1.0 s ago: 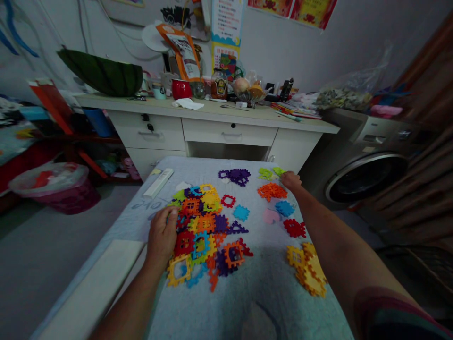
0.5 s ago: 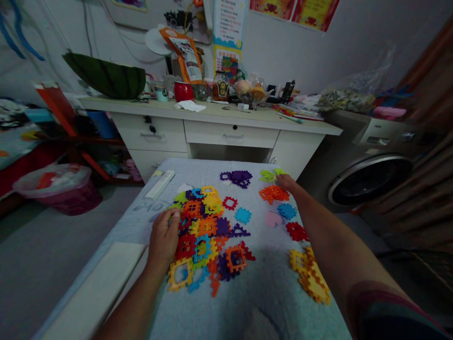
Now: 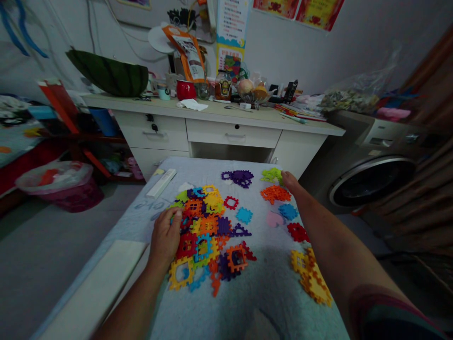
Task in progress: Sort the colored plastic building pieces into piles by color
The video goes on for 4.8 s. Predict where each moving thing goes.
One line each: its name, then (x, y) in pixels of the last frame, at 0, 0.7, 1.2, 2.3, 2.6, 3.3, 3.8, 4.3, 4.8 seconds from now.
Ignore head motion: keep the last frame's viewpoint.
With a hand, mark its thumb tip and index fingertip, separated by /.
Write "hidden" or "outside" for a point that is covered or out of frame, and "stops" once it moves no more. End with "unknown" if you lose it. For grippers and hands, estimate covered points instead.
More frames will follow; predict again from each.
red square frame piece: (231, 202) (231, 202) (231, 202) (231, 202) (231, 202) (231, 202) (230, 203) (245, 204) (297, 233)

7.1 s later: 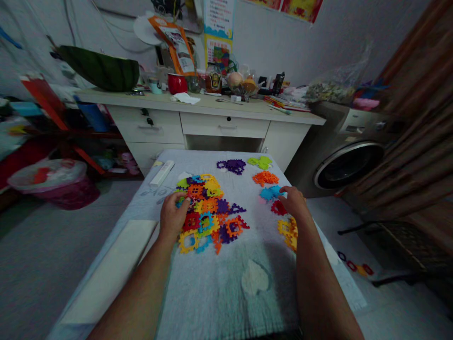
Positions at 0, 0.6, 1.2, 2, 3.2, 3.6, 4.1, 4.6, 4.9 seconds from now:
right hand: (279, 197)/(278, 193) (285, 222)/(298, 212) (286, 230)/(286, 225) (276, 210)/(281, 203) (268, 180)/(268, 176) (256, 181)/(267, 170) (257, 180)/(265, 172) (265, 166)/(270, 163) (233, 201)/(231, 195)

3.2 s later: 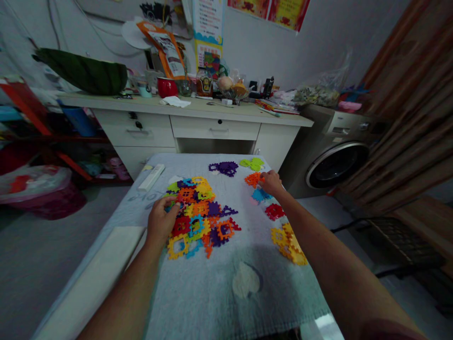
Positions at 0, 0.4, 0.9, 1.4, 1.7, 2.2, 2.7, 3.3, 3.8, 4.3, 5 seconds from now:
orange square frame piece: (200, 209) (200, 209) (200, 209) (200, 209) (200, 209) (199, 209) (227, 185) (256, 177) (256, 177) (256, 177) hidden
orange window square piece: (186, 195) (186, 195) (186, 195) (186, 195) (186, 195) (186, 195) (186, 195) (186, 195) (186, 195) (186, 194) (264, 169)
right hand: (260, 181)/(260, 178) (248, 183)/(259, 171) (250, 182)/(257, 174) (256, 168)/(261, 164) (224, 203)/(222, 197) (203, 218)/(198, 204) (235, 188)/(230, 185) (265, 178)/(263, 175) (204, 195)/(200, 191) (193, 189)/(188, 187) (265, 172)/(266, 171)

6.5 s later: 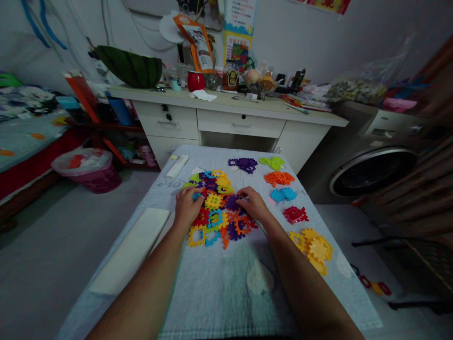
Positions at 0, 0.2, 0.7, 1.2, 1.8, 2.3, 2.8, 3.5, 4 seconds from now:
purple solid square piece: (232, 202) (240, 190) (245, 164) (246, 164) (246, 164) hidden hidden hidden hidden
purple triangle piece: (246, 208) (246, 208) (246, 208) (246, 208) (245, 202) (243, 168) hidden hidden hidden
right hand: (238, 202)/(236, 198) (244, 188)/(246, 189) (246, 166)/(253, 165) (248, 191)/(247, 189) (249, 208)/(249, 202) (244, 175)/(247, 172) unknown

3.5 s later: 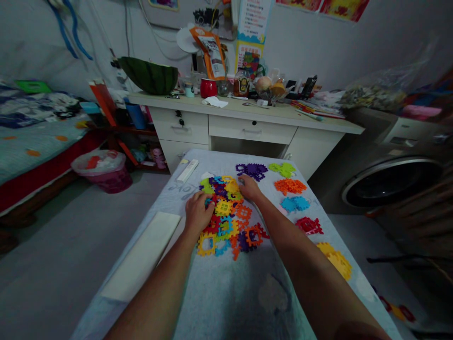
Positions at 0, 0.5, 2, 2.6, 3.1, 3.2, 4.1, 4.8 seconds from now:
yellow square frame piece: (229, 179) (228, 181) (284, 210) (323, 256) hidden hidden hidden hidden
yellow solid square piece: (233, 190) (233, 190) (233, 190) (233, 190) (233, 190) (233, 190) (238, 191) (332, 256)
right hand: (241, 186)/(237, 179) (231, 186)/(225, 180) (291, 210)/(289, 205) (327, 248)/(322, 245) (284, 225)/(280, 220) (267, 218)/(262, 214) (240, 197)/(241, 191) (331, 260)/(325, 245)

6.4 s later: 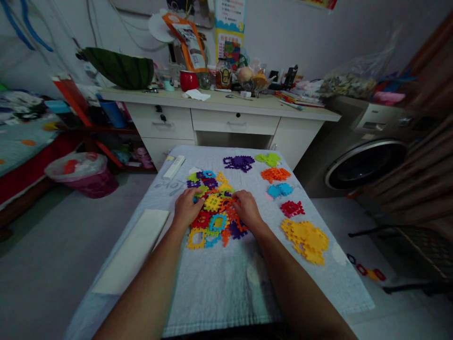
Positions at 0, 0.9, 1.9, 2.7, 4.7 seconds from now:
orange window square piece: (233, 202) (238, 199) (281, 173) stops
lime green square frame piece: hidden (233, 197) (233, 197) (240, 192) (241, 191)
left hand: (201, 198)/(202, 193) (217, 203)/(216, 197) (203, 197)/(203, 194) (197, 195)/(199, 191) (200, 197)/(201, 194)
right hand: (235, 203)/(231, 200) (241, 194)/(239, 196) (286, 174)/(284, 172) (237, 198)/(239, 192) (287, 169)/(286, 169)

